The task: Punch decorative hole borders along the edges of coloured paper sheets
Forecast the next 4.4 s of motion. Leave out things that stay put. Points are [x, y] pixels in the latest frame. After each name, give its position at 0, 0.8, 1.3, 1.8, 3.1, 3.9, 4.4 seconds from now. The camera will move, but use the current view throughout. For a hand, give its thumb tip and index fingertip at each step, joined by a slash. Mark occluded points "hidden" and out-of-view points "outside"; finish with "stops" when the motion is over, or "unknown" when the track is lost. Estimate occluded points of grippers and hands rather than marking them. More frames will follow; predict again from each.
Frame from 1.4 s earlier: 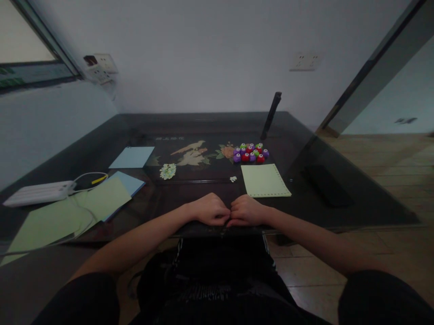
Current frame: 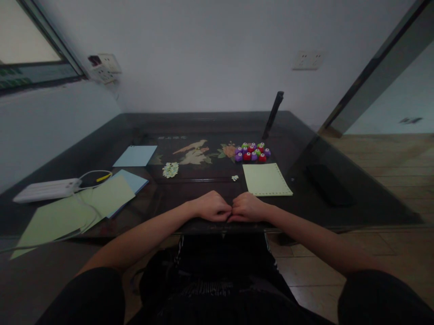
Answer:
right hand: [228, 222]/[236, 217] [228, 221]/[236, 216] [228, 221]/[236, 216] [228, 220]/[236, 216] [228, 219]/[236, 215] [261, 162]/[262, 174] [270, 158]/[270, 161]

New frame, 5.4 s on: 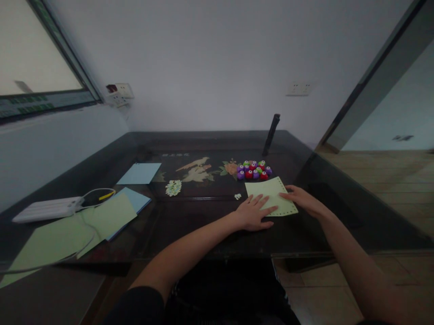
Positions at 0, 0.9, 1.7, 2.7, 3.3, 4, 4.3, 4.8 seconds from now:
stack of coloured paper sheets: [271, 197] [249, 186] [230, 169] [229, 173] [228, 174] [230, 181] [234, 188] [234, 196]
left hand: [274, 225]/[277, 207] [234, 177]/[234, 175] [216, 172]/[218, 169] [216, 172]/[214, 164] [217, 173]/[214, 165] [218, 174]/[218, 167] [223, 178]/[222, 169] [217, 176]/[219, 176]
right hand: [278, 194]/[278, 190] [257, 176]/[257, 172] [238, 170]/[238, 164] [235, 173]/[240, 162] [236, 174]/[241, 161] [241, 170]/[245, 161] [244, 170]/[245, 168] [240, 176]/[240, 174]

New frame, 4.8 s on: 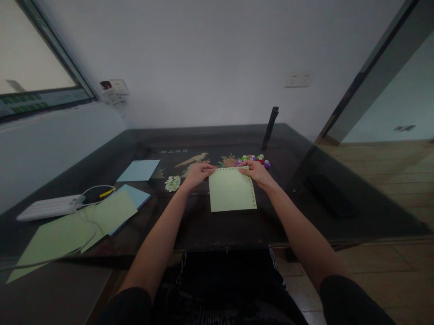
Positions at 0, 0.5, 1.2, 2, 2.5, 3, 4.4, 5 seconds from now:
stack of coloured paper sheets: [232, 190] [225, 197] [213, 201] stops
bunch of colourful craft punches: [254, 161] [254, 161] [254, 161] [254, 161] [254, 161] [253, 162] [212, 165] [217, 167]
left hand: [215, 171]/[217, 171] [211, 177]/[214, 177] [219, 179]/[218, 182] [217, 183]/[218, 184] [218, 182]/[219, 183] [252, 166]/[252, 157] [215, 173]/[217, 162] [217, 176]/[219, 161]
right hand: [238, 170]/[239, 168] [230, 179]/[230, 177] [226, 176]/[228, 175] [232, 170]/[234, 173] [236, 167]/[237, 171] [252, 160]/[253, 153] [210, 166]/[212, 160] [217, 179]/[215, 156]

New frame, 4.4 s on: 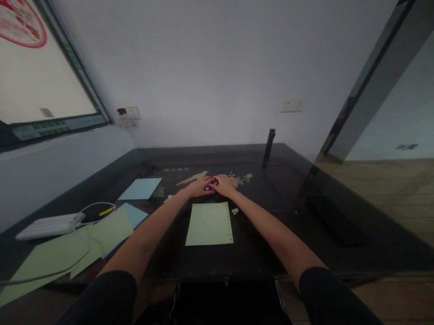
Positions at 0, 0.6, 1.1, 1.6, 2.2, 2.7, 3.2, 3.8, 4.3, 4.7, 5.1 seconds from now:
bunch of colourful craft punches: [211, 185] [216, 187] [218, 188] [218, 188] [220, 188] [219, 187] [217, 189] [210, 189] stops
left hand: [214, 192]/[217, 181] [216, 196]/[219, 180] [218, 195]/[218, 183] [218, 195]/[218, 180] [218, 194]/[218, 180] [218, 194]/[216, 180] [217, 195]/[216, 181] [221, 217]/[222, 218] [230, 283]/[221, 281] stops
right hand: [210, 185]/[212, 179] [217, 199]/[215, 175] [224, 195]/[218, 182] [221, 194]/[219, 181] [223, 194]/[222, 180] [223, 193]/[220, 180] [221, 194]/[219, 181] [233, 208]/[233, 211] [234, 269]/[245, 271] stops

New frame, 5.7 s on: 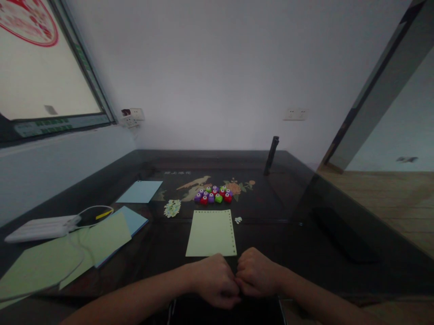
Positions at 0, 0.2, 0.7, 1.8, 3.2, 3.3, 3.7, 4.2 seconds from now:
right hand: [238, 284]/[248, 288] [238, 284]/[248, 288] [237, 284]/[248, 288] [237, 283]/[247, 287] [242, 291]/[251, 292] [242, 291]/[251, 292] [241, 290]/[251, 291] [239, 279]/[249, 286]

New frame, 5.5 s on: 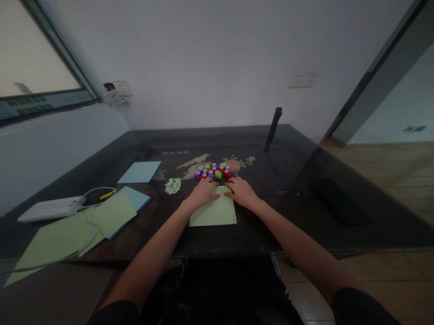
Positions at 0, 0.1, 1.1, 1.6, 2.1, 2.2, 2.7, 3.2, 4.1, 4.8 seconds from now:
green sheet with punched borders: hidden hidden hidden [213, 201] [217, 192] [217, 190] [227, 170] [219, 159] [207, 153] [197, 151]
left hand: [219, 195]/[219, 185] [219, 195]/[219, 186] [219, 195]/[218, 186] [209, 190]/[208, 190] [208, 181]/[207, 181] [209, 180]/[207, 180] [218, 180]/[218, 182] [214, 174]/[214, 179] [207, 169]/[206, 175] [200, 165]/[200, 170]
right hand: [225, 193]/[225, 186] [225, 193]/[225, 186] [228, 189]/[228, 188] [228, 187]/[229, 187] [227, 187]/[226, 186] [228, 187]/[226, 186] [238, 172]/[237, 170] [242, 166]/[239, 169] [232, 170]/[231, 168] [219, 172]/[221, 171]

